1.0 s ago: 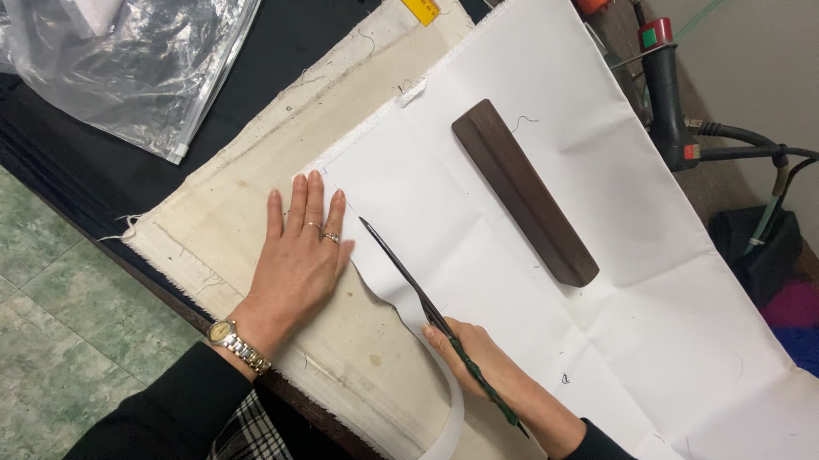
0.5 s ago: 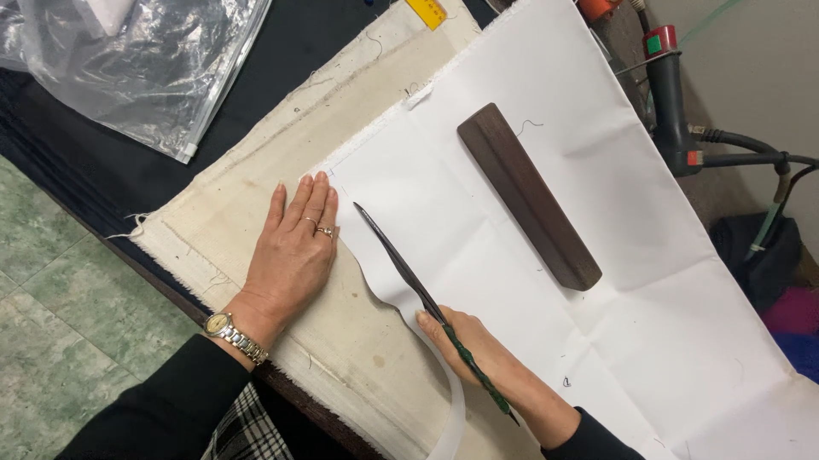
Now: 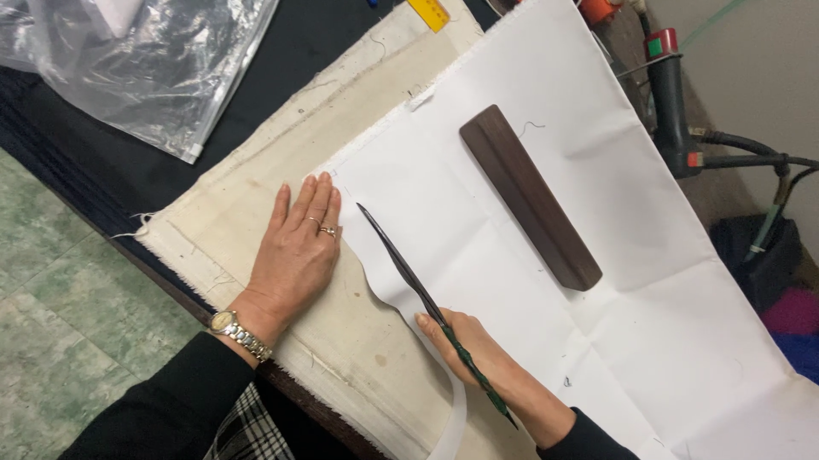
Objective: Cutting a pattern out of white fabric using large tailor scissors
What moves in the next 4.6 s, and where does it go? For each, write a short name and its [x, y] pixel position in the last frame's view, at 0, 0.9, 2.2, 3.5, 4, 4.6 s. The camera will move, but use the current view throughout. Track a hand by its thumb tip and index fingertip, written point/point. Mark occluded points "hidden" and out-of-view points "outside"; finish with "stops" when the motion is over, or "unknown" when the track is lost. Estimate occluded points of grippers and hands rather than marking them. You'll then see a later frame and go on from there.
large tailor scissors with green handles: [430, 305] [425, 300] [413, 287] [398, 276] [392, 274] [389, 271]
narrow white fabric strip: [407, 307] [400, 303] [385, 297] [374, 299] [357, 282] [346, 281]
left hand: [338, 226]/[338, 191] [337, 227]/[337, 192] [329, 217]/[330, 203] [324, 215]/[329, 197] [324, 177]/[311, 150] [342, 165]/[356, 170]
right hand: [415, 318]/[450, 342] [409, 309]/[441, 335] [395, 293]/[427, 317] [379, 281]/[412, 303] [378, 285]/[408, 313] [373, 282]/[390, 310]

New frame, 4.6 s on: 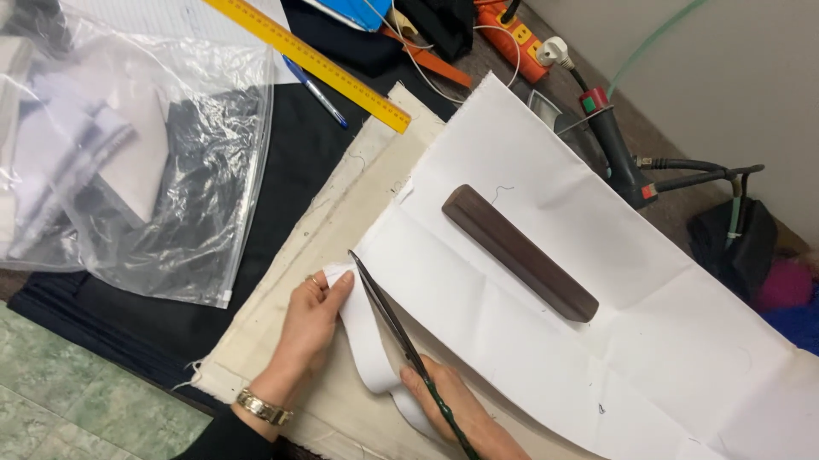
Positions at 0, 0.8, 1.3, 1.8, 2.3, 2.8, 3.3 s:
large tailor scissors with green handles: [412, 354] [408, 323] [431, 352] [428, 349] [430, 351] [425, 351] [485, 311]
narrow white fabric strip: [379, 377] [382, 371] [340, 391] [348, 395] [352, 395] [349, 395] [338, 368]
left hand: [353, 276]/[365, 274] [352, 275]/[363, 283] [371, 293]/[359, 312] [376, 301]/[362, 316] [377, 301]/[367, 317] [377, 300]/[370, 315] [248, 281]/[235, 289]
right hand: [401, 368]/[421, 389] [407, 375]/[391, 335] [446, 382]/[426, 375] [433, 374]/[434, 385] [429, 372]/[441, 387] [423, 367]/[442, 385] [469, 338]/[496, 321]

